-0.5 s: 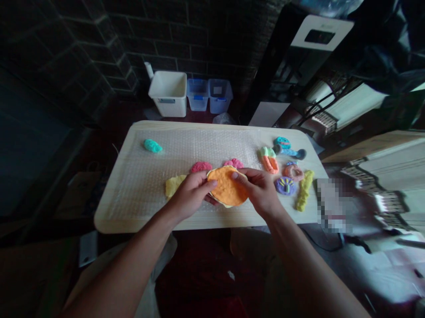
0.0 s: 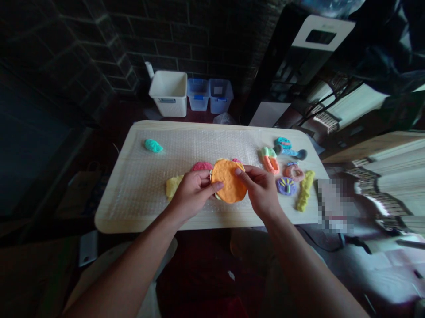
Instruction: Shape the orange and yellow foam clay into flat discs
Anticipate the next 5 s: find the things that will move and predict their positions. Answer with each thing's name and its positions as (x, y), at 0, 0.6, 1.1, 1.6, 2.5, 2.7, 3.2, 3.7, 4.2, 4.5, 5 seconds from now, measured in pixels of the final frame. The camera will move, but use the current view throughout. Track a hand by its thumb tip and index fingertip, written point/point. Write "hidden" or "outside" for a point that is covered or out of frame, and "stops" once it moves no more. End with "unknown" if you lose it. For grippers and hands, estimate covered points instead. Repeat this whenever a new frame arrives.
left hand: (231, 183)/(226, 180) (222, 174)/(222, 178) (225, 175)/(224, 179) (228, 183)/(223, 182) (222, 172)/(221, 176) (226, 177)/(225, 176) (227, 180)/(227, 180) (223, 176)/(225, 178) (223, 172)/(222, 170) (218, 169)/(219, 173) (225, 177)/(223, 178)
right hand: (236, 171)/(233, 171) (232, 176)/(230, 174) (232, 175)/(229, 174) (223, 181)/(226, 180) (239, 170)/(240, 186) (233, 176)/(231, 174) (222, 184)/(226, 181) (234, 174)/(232, 178) (235, 178)/(233, 172) (241, 170)/(239, 182) (230, 178)/(230, 175)

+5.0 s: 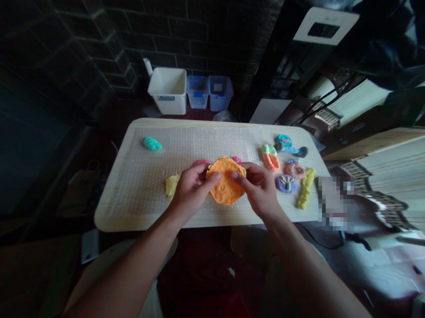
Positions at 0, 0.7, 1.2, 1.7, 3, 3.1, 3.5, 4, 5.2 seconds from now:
orange and yellow foam clay disc: (226, 180) (226, 189) (224, 200) (226, 182) (206, 169) (201, 169) (200, 175) (187, 180) (205, 174)
left hand: (225, 175)/(222, 176) (224, 175)/(224, 178) (224, 174)/(226, 182) (225, 174)/(224, 174) (204, 163)/(204, 167) (199, 162)/(198, 167) (200, 173)/(198, 172) (178, 176)/(187, 176) (203, 166)/(203, 174)
right hand: (229, 176)/(229, 173) (222, 179)/(227, 182) (224, 176)/(229, 191) (224, 179)/(226, 176) (202, 168)/(207, 167) (194, 171)/(201, 167) (195, 174)/(200, 175) (186, 176)/(188, 182) (202, 166)/(207, 171)

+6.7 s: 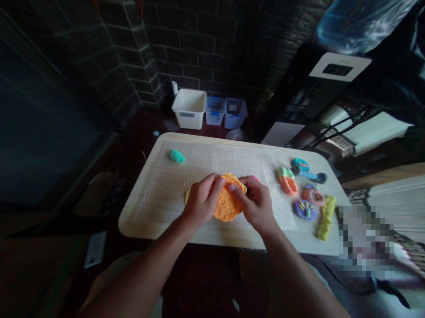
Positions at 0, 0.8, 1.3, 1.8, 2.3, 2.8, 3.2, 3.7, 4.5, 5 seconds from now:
orange and yellow foam clay disc: (228, 197) (229, 198) (229, 202) (231, 206) (231, 208) (230, 207) (224, 196) (232, 195) (236, 189) (236, 188)
left hand: (224, 181)/(223, 192) (222, 177)/(222, 190) (227, 182)/(230, 187) (229, 184)/(231, 194) (231, 188)/(233, 196) (229, 184)/(231, 194) (218, 176)/(217, 191) (230, 184)/(230, 185) (236, 187)/(234, 185) (239, 186)/(235, 185)
right hand: (228, 186)/(229, 189) (236, 184)/(236, 203) (231, 186)/(222, 185) (234, 185)/(223, 184) (233, 185)/(226, 187) (233, 184)/(228, 191) (233, 184)/(225, 190) (239, 185)/(238, 175) (234, 188)/(237, 188) (236, 184)/(239, 191)

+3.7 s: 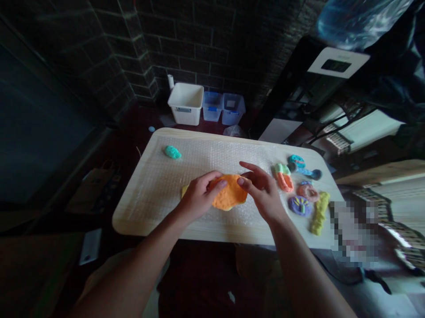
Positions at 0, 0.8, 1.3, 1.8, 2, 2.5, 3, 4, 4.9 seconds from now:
orange and yellow foam clay disc: (228, 192) (233, 185) (233, 185) (229, 183) (232, 181) (232, 181) (231, 185) (232, 179) (231, 187)
left hand: (227, 181)/(226, 182) (233, 184)/(231, 182) (236, 183)/(232, 181) (233, 182)/(230, 180) (230, 178)/(230, 178) (227, 174)/(226, 183) (232, 181)/(230, 178) (226, 174)/(227, 175) (232, 180)/(230, 177)
right hand: (236, 182)/(235, 171) (231, 185)/(234, 184) (233, 181)/(235, 188) (236, 179)/(235, 189) (242, 175)/(238, 187) (243, 176)/(238, 180) (232, 183)/(235, 188) (242, 174)/(239, 183) (232, 183)/(237, 191)

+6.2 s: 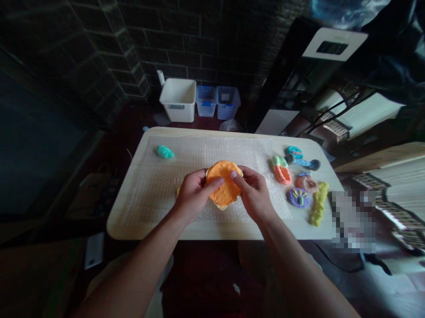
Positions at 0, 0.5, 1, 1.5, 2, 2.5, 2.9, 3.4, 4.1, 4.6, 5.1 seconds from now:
orange and yellow foam clay disc: (224, 184) (226, 182) (224, 180) (224, 190) (225, 189) (219, 194) (220, 205) (230, 190) (225, 184) (219, 188) (223, 188)
left hand: (226, 179)/(224, 176) (227, 181)/(225, 177) (218, 171)/(218, 179) (225, 179)/(225, 177) (226, 182)/(226, 176) (222, 184)/(219, 179) (219, 192)/(215, 183) (225, 177)/(226, 178) (221, 175)/(222, 177) (219, 178)/(216, 180) (219, 176)/(221, 177)
right hand: (230, 174)/(226, 175) (224, 179)/(226, 179) (234, 173)/(232, 181) (222, 182)/(227, 187) (223, 182)/(228, 187) (221, 187)/(222, 189) (225, 200)/(222, 198) (238, 181)/(233, 189) (232, 175)/(227, 177) (217, 181)/(220, 184) (219, 181)/(224, 182)

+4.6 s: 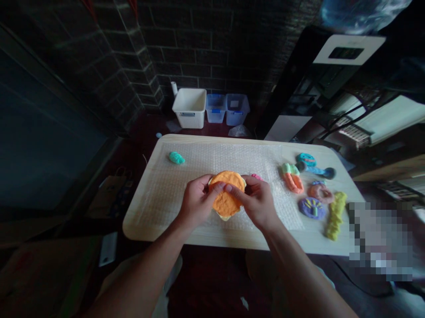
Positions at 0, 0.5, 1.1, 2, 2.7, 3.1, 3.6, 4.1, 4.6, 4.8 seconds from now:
left hand: (227, 185)/(225, 186) (228, 183)/(229, 183) (232, 187)/(227, 186) (225, 181)/(227, 182) (225, 181)/(230, 182) (222, 178)/(227, 177) (231, 184)/(230, 181) (228, 182)/(229, 178) (222, 175)/(225, 173) (225, 180)/(228, 178)
right hand: (226, 187)/(228, 190) (228, 187)/(233, 188) (229, 188)/(230, 182) (231, 184)/(232, 181) (230, 184)/(229, 182) (237, 179)/(235, 179) (227, 189)/(229, 186) (232, 185)/(231, 180) (237, 180)/(234, 178) (231, 186)/(231, 180)

